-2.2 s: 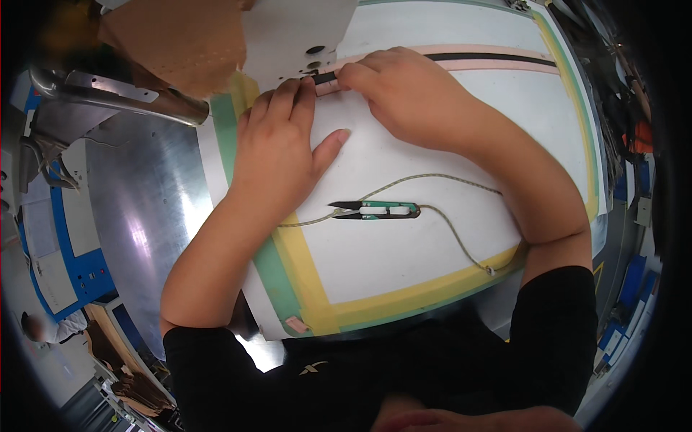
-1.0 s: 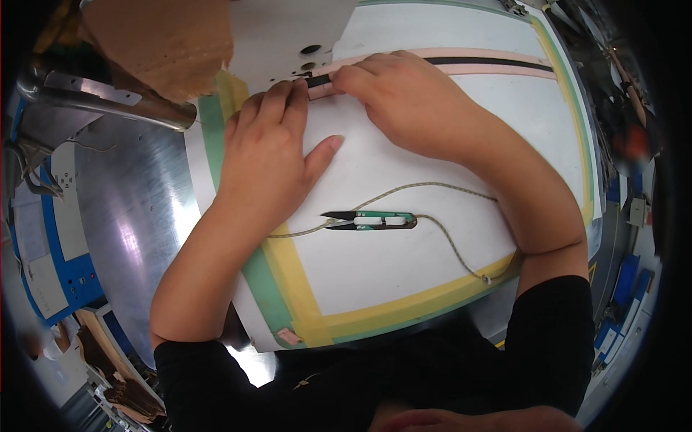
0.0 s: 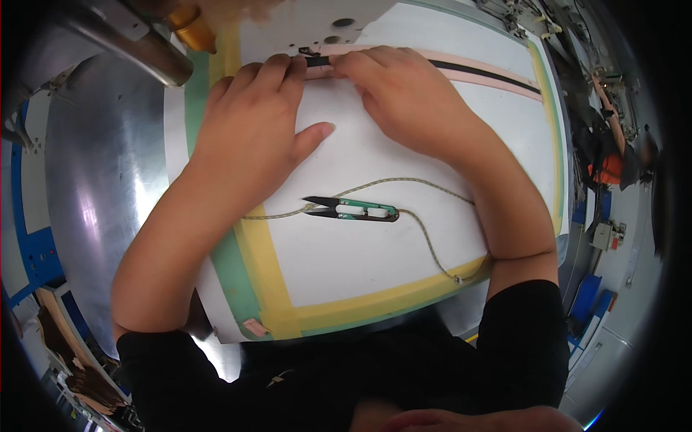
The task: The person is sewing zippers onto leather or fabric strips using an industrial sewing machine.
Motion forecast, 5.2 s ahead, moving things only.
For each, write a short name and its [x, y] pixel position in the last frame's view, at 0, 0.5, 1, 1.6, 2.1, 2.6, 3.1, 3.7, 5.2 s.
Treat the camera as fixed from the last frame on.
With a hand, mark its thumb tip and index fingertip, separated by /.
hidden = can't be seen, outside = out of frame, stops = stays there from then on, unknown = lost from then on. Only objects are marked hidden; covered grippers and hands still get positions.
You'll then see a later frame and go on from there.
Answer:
black strap with metal clasp: [432, 64] [430, 65] [436, 67] [447, 66] [436, 63] [438, 62] [420, 60] [384, 56] [286, 62]
left hand: [315, 125]/[297, 62] [330, 130]/[308, 62] [353, 129]/[326, 70] [392, 121]/[355, 62] [433, 119]/[400, 61] [446, 120]/[413, 62] [464, 122]/[434, 63] [460, 120]/[432, 64] [450, 118]/[429, 67]
right hand: [370, 86]/[345, 73] [394, 86]/[377, 69] [415, 88]/[401, 72] [473, 95]/[459, 75] [470, 97]/[456, 78] [507, 100]/[496, 82] [495, 98]/[484, 78] [518, 103]/[508, 89] [472, 99]/[457, 74]

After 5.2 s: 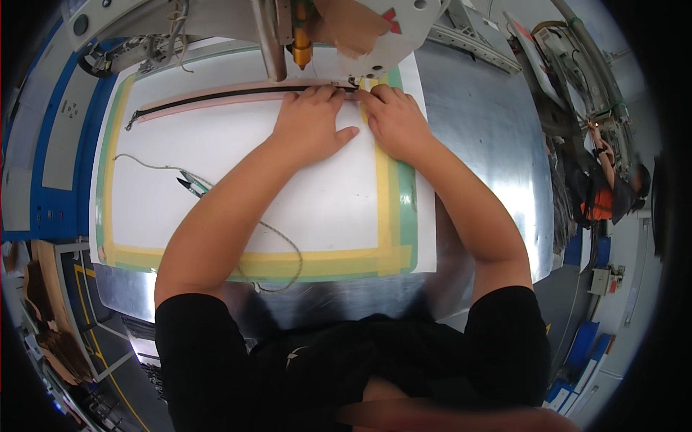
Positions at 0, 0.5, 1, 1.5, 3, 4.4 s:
black strap with metal clasp: [238, 93] [266, 90] [280, 88] [283, 88] [292, 88] [446, 99]
green thread snips on a cord: [197, 185] [197, 185] [254, 179] [373, 132] [408, 116] [373, 190]
left hand: [348, 127]/[334, 93] [212, 122]/[197, 101] [235, 118]/[220, 98] [257, 117]/[244, 91] [224, 107]/[195, 106] [353, 135]/[348, 90]
right hand: [373, 114]/[359, 96] [401, 115]/[388, 97] [272, 197]/[275, 189] [370, 141]/[362, 125] [409, 114]/[397, 97] [374, 189]/[357, 175]

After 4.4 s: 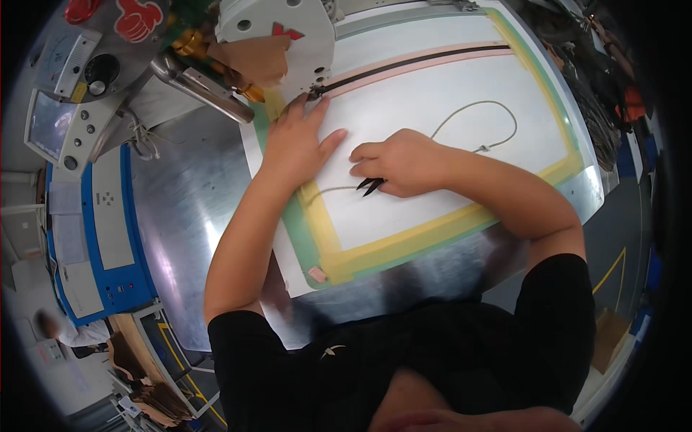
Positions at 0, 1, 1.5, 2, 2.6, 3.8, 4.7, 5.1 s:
black strap with metal clasp: [417, 58] [408, 63] [409, 61] [408, 62] [403, 63] [405, 62] [407, 63] [400, 64]
green thread snips on a cord: [383, 180] [367, 106] [361, 102] [359, 102] [366, 99] [369, 100] [417, 84] [424, 79]
left hand: [342, 136]/[320, 96] [332, 122]/[315, 92] [334, 118]/[315, 92] [333, 118]/[314, 94] [334, 117]/[314, 91] [336, 120]/[315, 91] [345, 117]/[327, 92] [360, 114]/[334, 88]
right hand: [381, 181]/[360, 174] [352, 126]/[343, 85] [362, 90]/[349, 92] [365, 91]/[350, 95] [366, 90]/[343, 91] [367, 92]/[346, 91] [419, 83]/[395, 70] [431, 78]/[409, 65]

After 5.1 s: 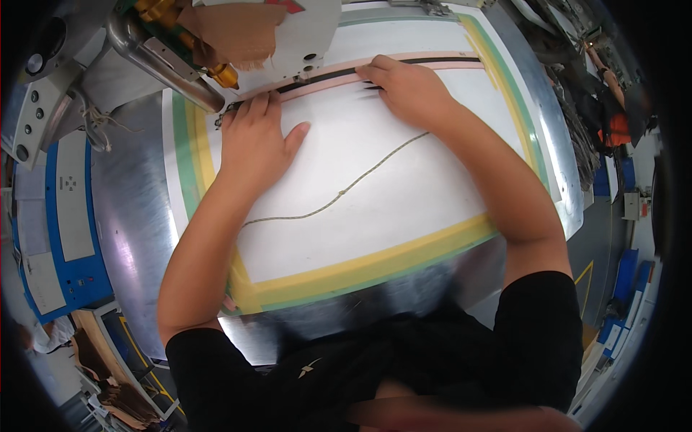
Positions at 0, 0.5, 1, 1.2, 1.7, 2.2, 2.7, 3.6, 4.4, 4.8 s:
black strap with metal clasp: [353, 70] [339, 73] [330, 74] [320, 75] [312, 78] [288, 88] [262, 98] [245, 106] [199, 119] [202, 116]
green thread snips on a cord: [383, 87] [361, 92] [419, 81] [406, 82] [389, 86] [413, 80] [385, 85] [377, 90] stops
left hand: [299, 127]/[273, 95] [323, 117]/[296, 84] [309, 122]/[281, 91] [315, 120]/[286, 88] [347, 112]/[317, 79] [335, 112]/[308, 85] [336, 113]/[311, 83] [331, 112]/[309, 82] [123, 162]/[113, 174] [116, 160]/[113, 175]
right hand: [388, 87]/[365, 71] [368, 89]/[345, 77] [423, 78]/[401, 64] [411, 81]/[390, 68] [396, 82]/[375, 71] [422, 77]/[402, 68] [396, 82]/[372, 75] [388, 87]/[360, 81] stops

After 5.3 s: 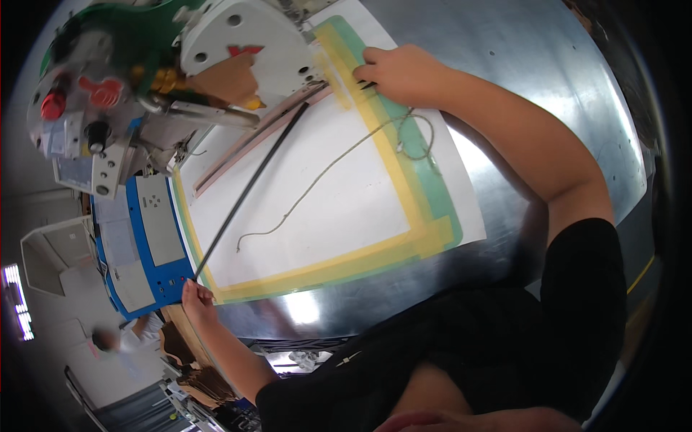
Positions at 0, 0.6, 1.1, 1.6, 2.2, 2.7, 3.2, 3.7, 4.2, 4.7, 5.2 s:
black strap with metal clasp: [254, 181] [275, 223] [270, 244] [349, 275] [382, 221] [430, 195] [443, 151] [439, 142] [442, 144] [433, 163] [404, 184]
green thread snips on a cord: [376, 83] [330, 125] [340, 131] [352, 138] stops
left hand: [187, 279]/[194, 288] [226, 329]/[233, 330] [207, 344]/[215, 336] [262, 303]/[281, 299] [285, 254]/[303, 253] [296, 244]/[287, 230] [237, 222]/[249, 228] [232, 219]/[242, 231] [231, 220]/[241, 232] [230, 225]/[241, 232] [236, 220]/[228, 217]
right hand: [384, 83]/[363, 76] [326, 127]/[318, 121] [338, 191]/[326, 169] [424, 218]/[365, 220] [490, 144]/[460, 163] [462, 179]/[444, 188] [520, 121]/[479, 134] [528, 118]/[494, 120] [534, 124]/[498, 120] [563, 121]/[506, 114] [548, 153]/[503, 154]

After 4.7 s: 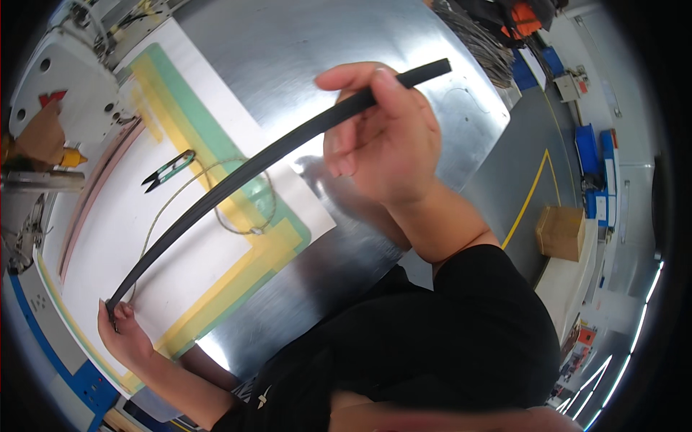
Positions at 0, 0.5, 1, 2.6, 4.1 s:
black strap with metal clasp: [251, 168] [224, 200] hidden hidden hidden
left hand: [96, 304]/[108, 309] [98, 297]/[90, 297] [59, 335]/[57, 327] [250, 400]/[248, 398] [289, 416]/[299, 420]
right hand: [381, 68]/[311, 85] [370, 106]/[316, 128] [325, 205]/[267, 171] [294, 137]/[267, 136] [276, 127]/[269, 110]

